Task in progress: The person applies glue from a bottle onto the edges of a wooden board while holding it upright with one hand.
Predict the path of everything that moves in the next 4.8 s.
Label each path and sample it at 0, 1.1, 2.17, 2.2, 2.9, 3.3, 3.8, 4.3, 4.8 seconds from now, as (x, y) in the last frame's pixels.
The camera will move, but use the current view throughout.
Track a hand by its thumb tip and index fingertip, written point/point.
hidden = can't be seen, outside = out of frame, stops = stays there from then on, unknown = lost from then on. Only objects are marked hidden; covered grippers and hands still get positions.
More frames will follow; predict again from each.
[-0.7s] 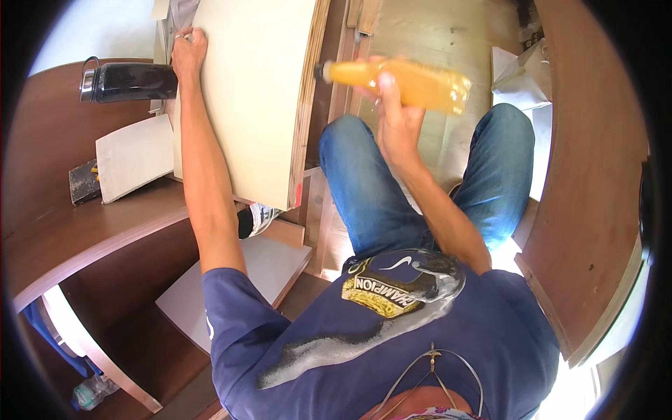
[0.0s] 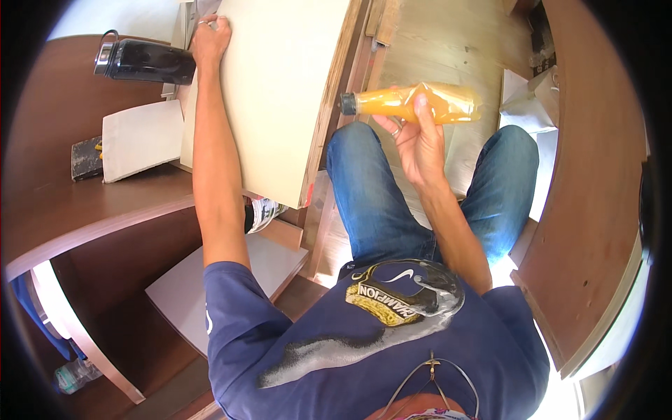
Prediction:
plastic bottle of yellow glue with black cap: (414, 104) (411, 132) (406, 112) (406, 112) (404, 154) (409, 138) (408, 132) (412, 113) (488, 80)
right hand: (425, 96)/(411, 86) (395, 128)/(412, 101) (416, 106)/(404, 95) (416, 105)/(403, 95) (393, 139)/(408, 112) (396, 130)/(409, 104) (399, 118)/(408, 97) (415, 108)/(409, 98) (491, 74)/(483, 59)

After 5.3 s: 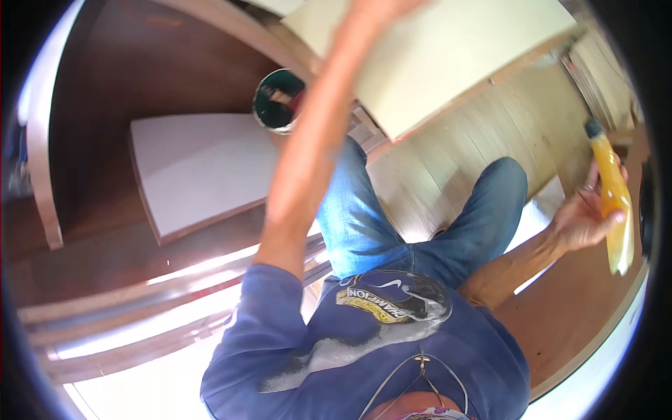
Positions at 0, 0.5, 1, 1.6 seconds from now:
plastic bottle of yellow glue with black cap: (613, 193) (585, 194) (535, 172) (529, 198)
left hand: outside (591, 178)/(588, 182) (545, 184)/(530, 152) (515, 224)/(515, 185)
right hand: (623, 210)/(621, 169) (597, 204)/(616, 178) (532, 199)/(550, 159) (517, 217)/(540, 198)

